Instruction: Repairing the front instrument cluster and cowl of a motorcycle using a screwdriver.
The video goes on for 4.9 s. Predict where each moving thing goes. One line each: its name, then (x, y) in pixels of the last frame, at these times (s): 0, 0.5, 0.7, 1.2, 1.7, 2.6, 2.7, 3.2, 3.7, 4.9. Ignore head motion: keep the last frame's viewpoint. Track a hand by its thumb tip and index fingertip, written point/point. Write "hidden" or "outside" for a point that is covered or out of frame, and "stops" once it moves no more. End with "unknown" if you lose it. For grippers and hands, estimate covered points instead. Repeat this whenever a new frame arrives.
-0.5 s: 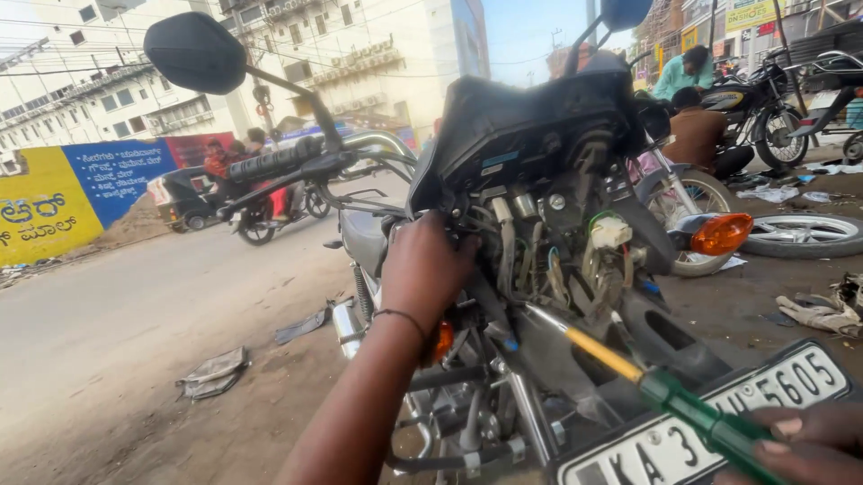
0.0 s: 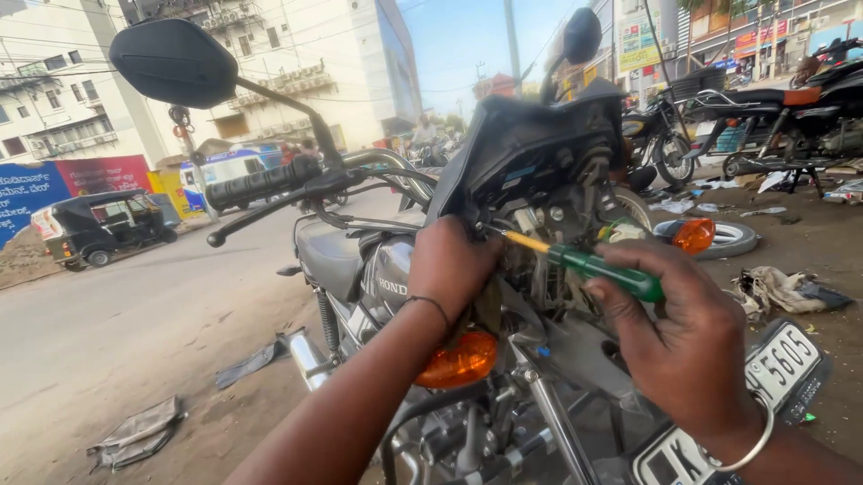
green-handled screwdriver: (569, 257) (562, 252) (550, 262) (533, 271) (548, 266) (574, 277) (578, 272) (575, 276) (563, 267) (562, 266)
left hand: (503, 243)/(469, 246) (495, 237)/(468, 245) (491, 237)/(467, 245) (495, 237)/(465, 244) (494, 245)/(465, 247) (483, 242)/(471, 246) (481, 242)/(471, 248) (483, 240)/(476, 247) (481, 238)/(472, 249) (458, 236)/(479, 210)
right hand: (593, 287)/(607, 254) (595, 281)/(614, 250) (581, 301)/(598, 266) (552, 320)/(569, 291) (568, 289)/(590, 257) (589, 313)/(568, 248) (615, 318)/(596, 260) (607, 319)/(580, 259) (643, 311)/(587, 263) (607, 323)/(578, 246)

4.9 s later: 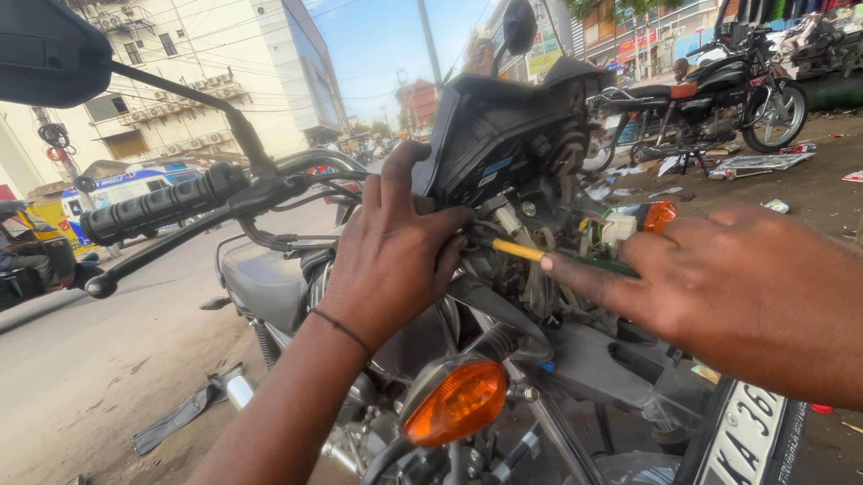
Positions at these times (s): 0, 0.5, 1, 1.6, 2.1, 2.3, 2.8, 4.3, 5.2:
green-handled screwdriver: (553, 259) (558, 272) (563, 261) (566, 250) (576, 273) (575, 249) (582, 268) (580, 253) (585, 256)
black instrument cluster with cowl: (510, 132) (510, 136) (509, 151) (532, 145) (533, 144) (536, 135) (547, 137) (528, 154) (535, 147)
left hand: (439, 239)/(461, 208) (461, 255)/(465, 232) (463, 263)/(467, 236) (479, 248)/(469, 223) (477, 250)/(469, 225) (482, 247)/(476, 208) (485, 248)/(452, 152) (469, 260)/(476, 227) (479, 257)/(482, 222)
right hand: (609, 311)/(564, 236) (572, 317)/(560, 261) (594, 300)/(550, 240) (620, 290)/(575, 220) (613, 327)/(557, 265) (605, 275)/(576, 241) (631, 320)/(581, 254) (626, 286)/(567, 247) (639, 291)/(590, 247)

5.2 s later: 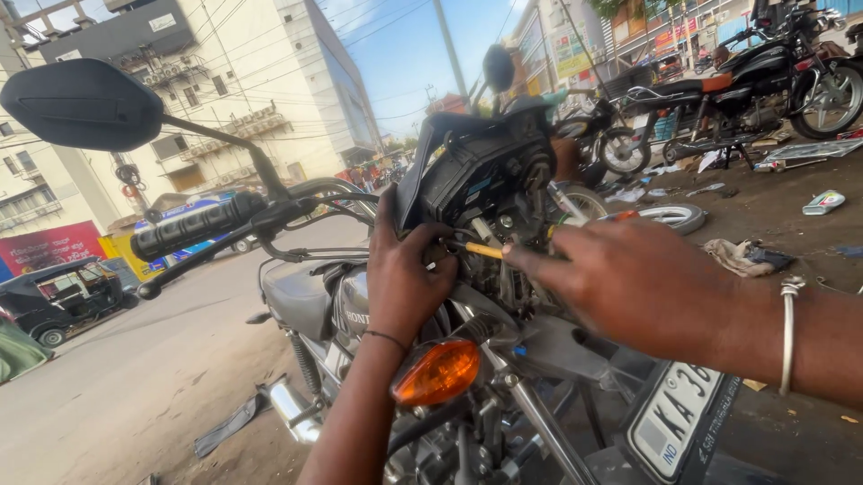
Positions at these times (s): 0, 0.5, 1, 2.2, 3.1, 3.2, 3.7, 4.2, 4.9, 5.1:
green-handled screwdriver: (510, 255) (498, 248) (538, 232) (504, 254) (491, 256) (490, 260) (485, 255) (495, 257) (493, 270) (503, 261)
black instrument cluster with cowl: (483, 164) (470, 147) (465, 181) (463, 162) (459, 157) (456, 161) (452, 161) (455, 164) (461, 167) (462, 168)
left hand: (444, 260)/(443, 231) (436, 246)/(433, 222) (444, 253)/(445, 224) (428, 253)/(428, 228) (430, 252)/(435, 228) (429, 252)/(432, 228) (426, 251)/(426, 226) (431, 253)/(432, 228) stops
right hand: (560, 282)/(511, 247) (561, 268)/(496, 255) (577, 257)/(531, 243) (525, 287)/(503, 232) (495, 298)/(480, 245) (493, 294)/(489, 254) (544, 302)/(484, 257) (553, 301)/(508, 253) (516, 319)/(503, 292) (529, 286)/(547, 242)

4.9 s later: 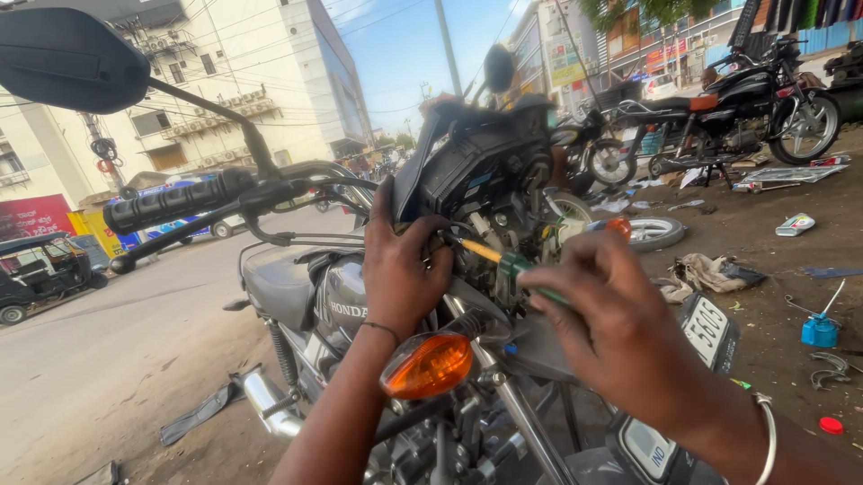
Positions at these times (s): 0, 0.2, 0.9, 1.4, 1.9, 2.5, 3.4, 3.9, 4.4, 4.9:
green-handled screwdriver: (514, 264) (527, 255) (513, 265) (518, 266) (511, 263) (517, 266) (511, 281) (505, 309) (575, 354) (611, 405)
black instrument cluster with cowl: (477, 156) (479, 157) (487, 159) (488, 155) (480, 161) (482, 162) (479, 166) (479, 172) stops
left hand: (440, 249)/(442, 226) (440, 248)/(443, 225) (438, 250)/(446, 222) (439, 246)/(436, 232) (435, 254)/(452, 224) (440, 248)/(434, 232) (434, 251)/(430, 238) (431, 261)/(446, 233) (432, 262)/(434, 248) (411, 256)/(423, 248)
right hand: (536, 317)/(525, 287) (554, 282)/(575, 237) (559, 324)/(520, 295) (577, 332)/(547, 307) (561, 314)/(542, 295) (574, 325)/(546, 301) (549, 331)/(546, 294) (545, 358)/(535, 336) (610, 409)/(600, 390) (681, 423)/(693, 408)

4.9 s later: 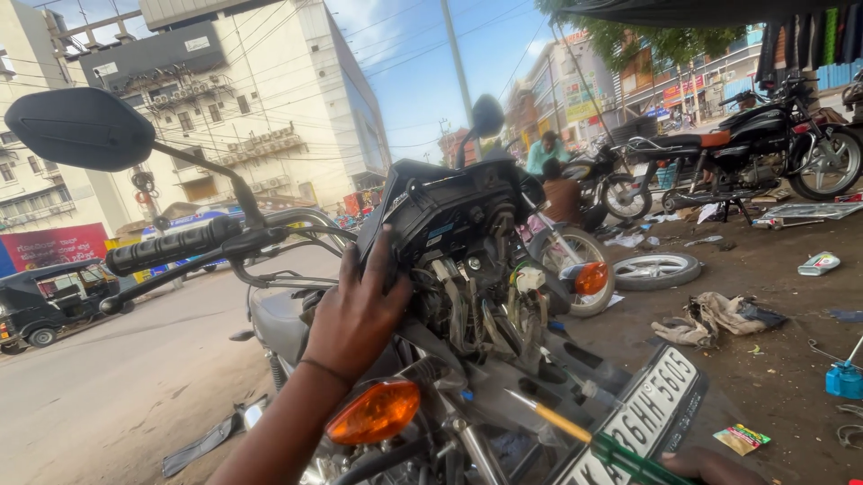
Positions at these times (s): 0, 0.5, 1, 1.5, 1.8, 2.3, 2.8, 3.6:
green-handled screwdriver: (604, 446) (611, 458) (449, 255) (410, 243) (412, 239) (443, 275) (438, 217) (478, 251)
black instrument cluster with cowl: (452, 209) (440, 217) (429, 208) (437, 199) (452, 194) (455, 201) (450, 194) (427, 237)
left hand: (384, 288)/(395, 280) (386, 296)/(391, 288) (403, 309)/(402, 297) (408, 299)/(402, 290) (409, 300)/(405, 291) (411, 304)/(399, 285) (417, 270)/(411, 258) outside
right hand: (678, 468)/(691, 452) (775, 447)/(801, 430) (461, 257)/(458, 225) (430, 231)/(410, 217) (433, 236)/(417, 222) (434, 287)/(424, 253) (423, 235)/(447, 214) (453, 270)/(475, 260)

